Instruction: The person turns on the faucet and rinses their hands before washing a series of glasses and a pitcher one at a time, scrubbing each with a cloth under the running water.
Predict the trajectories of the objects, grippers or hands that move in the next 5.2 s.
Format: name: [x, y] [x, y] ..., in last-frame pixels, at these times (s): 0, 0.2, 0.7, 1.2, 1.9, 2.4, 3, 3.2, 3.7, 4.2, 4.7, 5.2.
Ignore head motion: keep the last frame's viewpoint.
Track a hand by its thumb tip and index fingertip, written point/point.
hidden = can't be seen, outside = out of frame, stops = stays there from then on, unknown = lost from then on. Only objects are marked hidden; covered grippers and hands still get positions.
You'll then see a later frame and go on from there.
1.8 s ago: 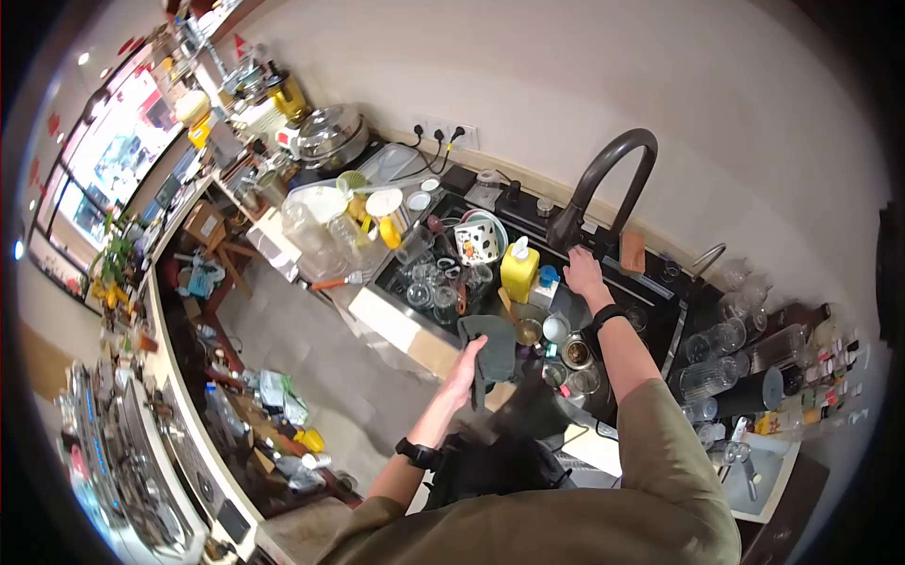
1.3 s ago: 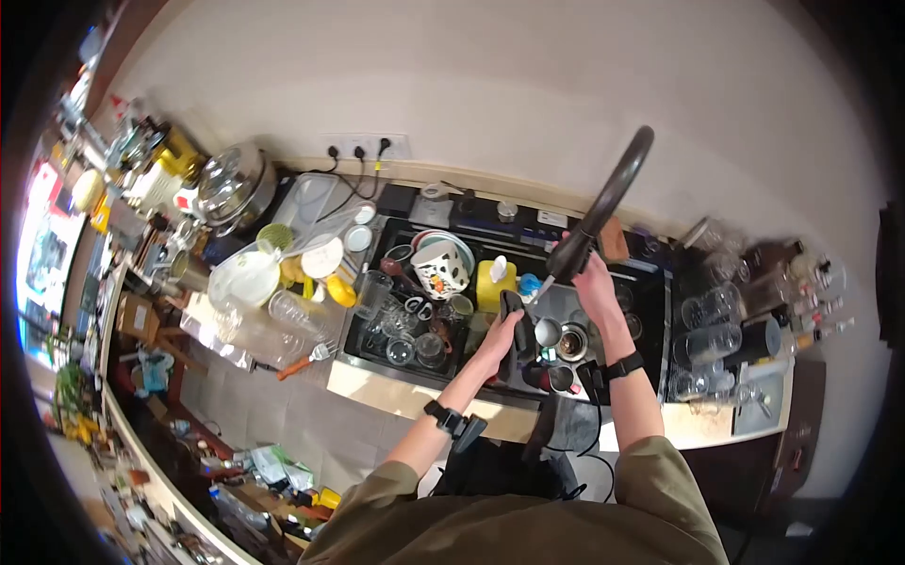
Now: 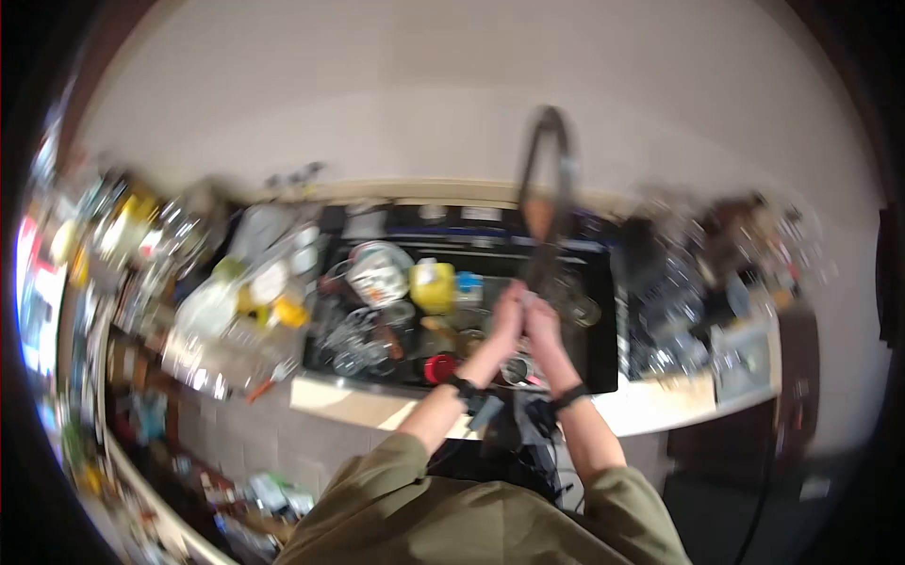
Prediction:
dark green-grey cloth: [533, 308] [536, 307] [525, 279] [554, 306] [508, 290] [531, 310] [528, 310] [527, 310] [533, 307] [527, 326] [524, 319] [513, 338]
left hand: [518, 287]/[528, 294] [529, 284]/[532, 286] [519, 285]/[517, 260] [559, 289]/[568, 287] [489, 266]/[491, 263] [526, 288]/[519, 296] [503, 279]/[520, 287] [520, 292]/[526, 294] [509, 281]/[511, 292] [516, 284]/[524, 294] [505, 276]/[518, 295] [499, 302]/[501, 322]
right hand: [524, 297]/[517, 300] [541, 290]/[533, 290] [521, 290]/[526, 285] [564, 305]/[563, 299] [505, 309]/[511, 299] [529, 304]/[545, 299] [513, 312]/[515, 303] [521, 310]/[530, 303] [545, 317]/[555, 312] [518, 301]/[519, 297] [534, 313]/[527, 305] [499, 310]/[495, 309]

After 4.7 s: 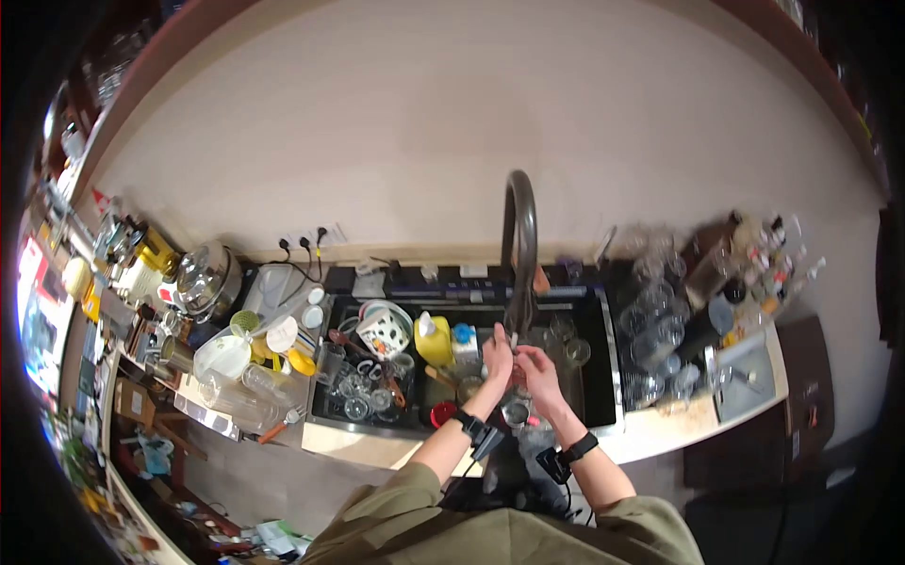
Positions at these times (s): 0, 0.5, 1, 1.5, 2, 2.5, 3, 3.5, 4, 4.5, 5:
dark green-grey cloth: [515, 362] [508, 381] [500, 383] [526, 372] [522, 376] [520, 373] [525, 373] [527, 377] [519, 388] stops
left hand: [496, 325]/[510, 341] [491, 348]/[493, 365] [473, 343]/[481, 357] [524, 339]/[524, 345] [530, 342]/[528, 354] [525, 346]/[521, 352] [526, 347]/[513, 348] [518, 343]/[515, 345] [516, 348]/[514, 350] stops
right hand: [522, 354]/[516, 348] [495, 358]/[491, 357] [522, 349]/[519, 363] [525, 378]/[532, 362] [514, 383]/[509, 379] [512, 386]/[528, 365] [528, 383]/[533, 367] [552, 369]/[555, 363] [567, 400]/[569, 378] [651, 474]/[654, 474] [694, 538]/[688, 533]

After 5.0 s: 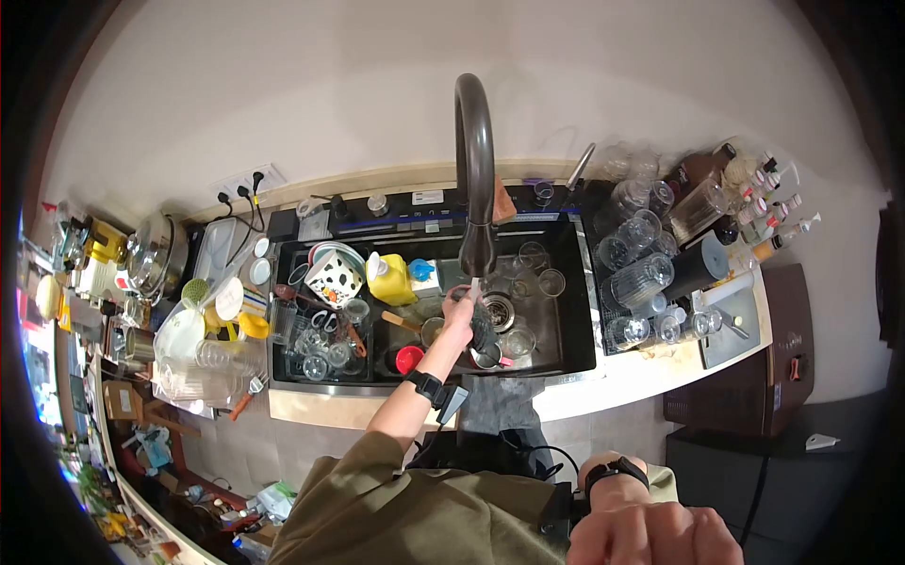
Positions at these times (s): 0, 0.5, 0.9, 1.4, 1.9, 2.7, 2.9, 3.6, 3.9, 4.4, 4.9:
dark green-grey cloth: [482, 328] [485, 323] [489, 320] [490, 314] [477, 314] [505, 325] [494, 310] [485, 315] [496, 313] [452, 309] [453, 314]
dark gooseneck faucet: [478, 138] [478, 138] [478, 138] [478, 138] [478, 138] [478, 138] [478, 138] [478, 138] [480, 132] [453, 137] [451, 138]
left hand: [478, 288]/[471, 285] [485, 285]/[478, 286] [486, 279]/[479, 283] [475, 272]/[483, 280] [468, 277]/[470, 288] [511, 287]/[509, 296] [498, 289]/[496, 297] [480, 283]/[475, 284] [488, 276]/[490, 278] [439, 264]/[448, 273] [445, 269]/[451, 284]

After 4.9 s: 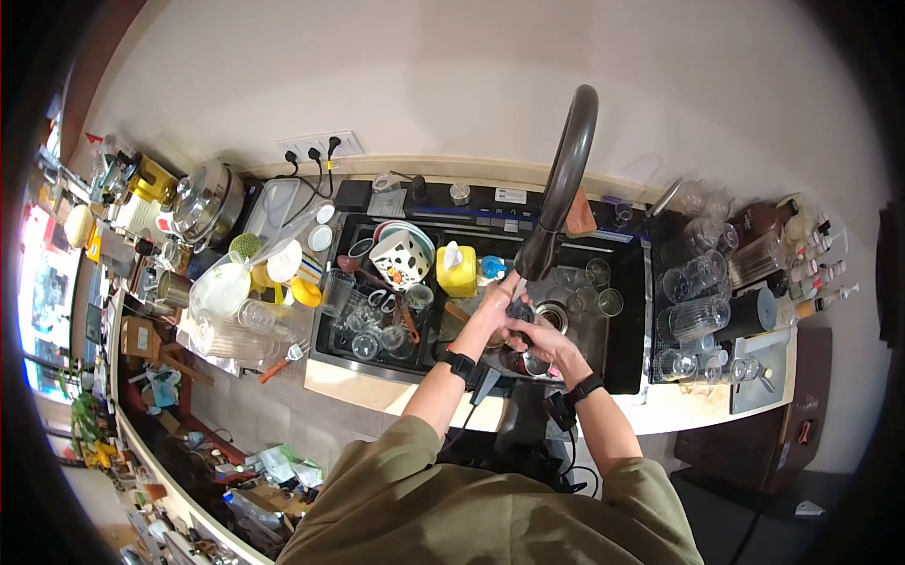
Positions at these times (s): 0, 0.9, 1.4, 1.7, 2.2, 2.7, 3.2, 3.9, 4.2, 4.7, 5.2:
dark green-grey cloth: [519, 318] [529, 321] [514, 329] [512, 324] [537, 315] [541, 322] [537, 295] [549, 299] [513, 298] [524, 306] [531, 307]
left hand: [518, 271]/[521, 287] [515, 281]/[529, 285] [526, 300]/[523, 313] [507, 281]/[502, 287] [520, 291]/[522, 288] [527, 277]/[527, 288] [504, 269]/[503, 279] [523, 281]/[508, 272] [511, 269]/[510, 266] [519, 265]/[524, 262] [523, 264]/[519, 255]
right hand: [508, 323]/[502, 323] [530, 314]/[525, 335] [493, 338]/[502, 337] [502, 329]/[518, 310] [558, 307]/[548, 308] [546, 303]/[552, 299] [564, 281]/[565, 273] [581, 267]/[591, 267] [526, 272]/[535, 263] [527, 284]/[525, 270] [532, 298]/[533, 289]

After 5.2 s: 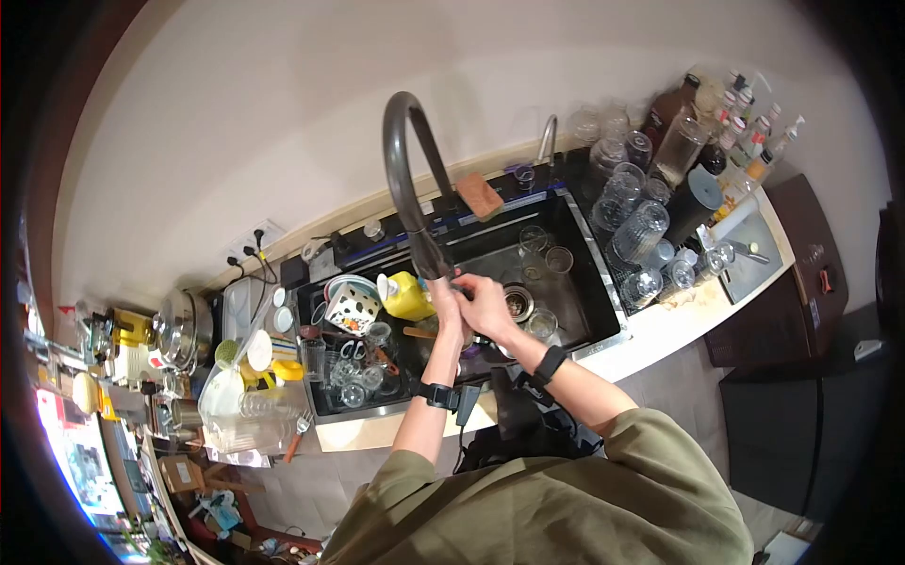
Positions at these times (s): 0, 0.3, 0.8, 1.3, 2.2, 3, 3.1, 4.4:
dark green-grey cloth: [464, 299] [464, 307] [461, 315] [461, 301] [477, 321] [471, 343] [472, 340] [477, 322]
left hand: [438, 266]/[437, 260] [427, 273]/[441, 277] [424, 299]/[437, 303] [450, 270]/[458, 276] [476, 289]/[468, 288] [452, 297]/[457, 301] [454, 299]/[456, 305] [452, 285]/[466, 300]
right hand: [457, 292]/[456, 284] [472, 297]/[466, 294] [453, 301]/[455, 299] [463, 320]/[474, 303] [466, 337]/[475, 313] [478, 274]/[477, 257] [471, 256]/[467, 242] [470, 330]/[475, 334]

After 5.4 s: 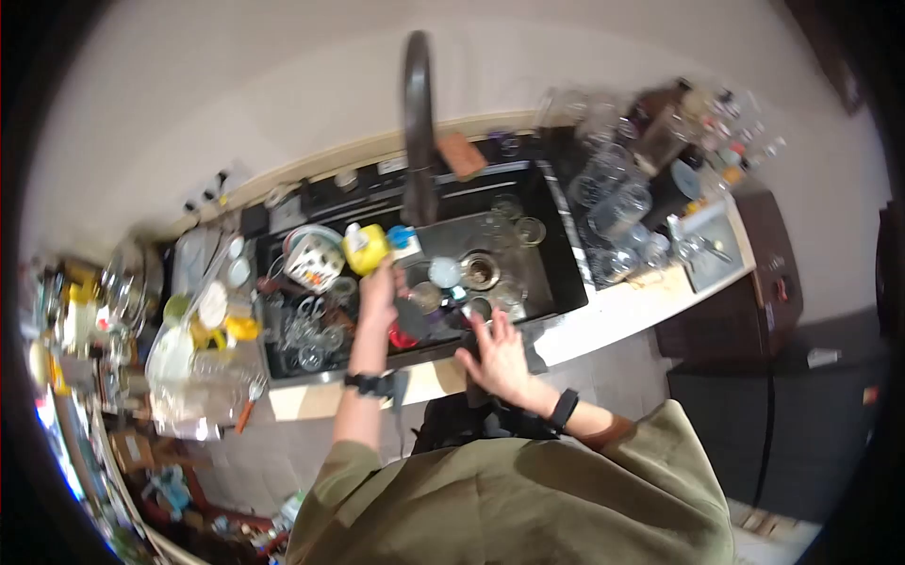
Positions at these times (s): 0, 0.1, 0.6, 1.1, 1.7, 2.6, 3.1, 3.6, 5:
dark green-grey cloth: [403, 314] [379, 337] [326, 379] [317, 397] [424, 311] [455, 278] [457, 330] [467, 301] [307, 396]
grey rag: [501, 370] [506, 363] [601, 333] [619, 315] stops
left hand: [387, 254]/[399, 268] [381, 275]/[384, 298] [347, 349]/[332, 358] [328, 352]/[324, 365] [416, 261]/[427, 277] [433, 256]/[422, 252] [461, 310]/[459, 303] [456, 309]/[454, 304] [306, 415]/[289, 390]
right hand: [462, 353]/[480, 313] [462, 375]/[476, 333] [586, 354]/[582, 325] [595, 319]/[601, 288] [416, 324]/[415, 329] [453, 293]/[456, 295] [457, 324]/[459, 334] [468, 313]/[472, 293] [401, 325]/[395, 313]

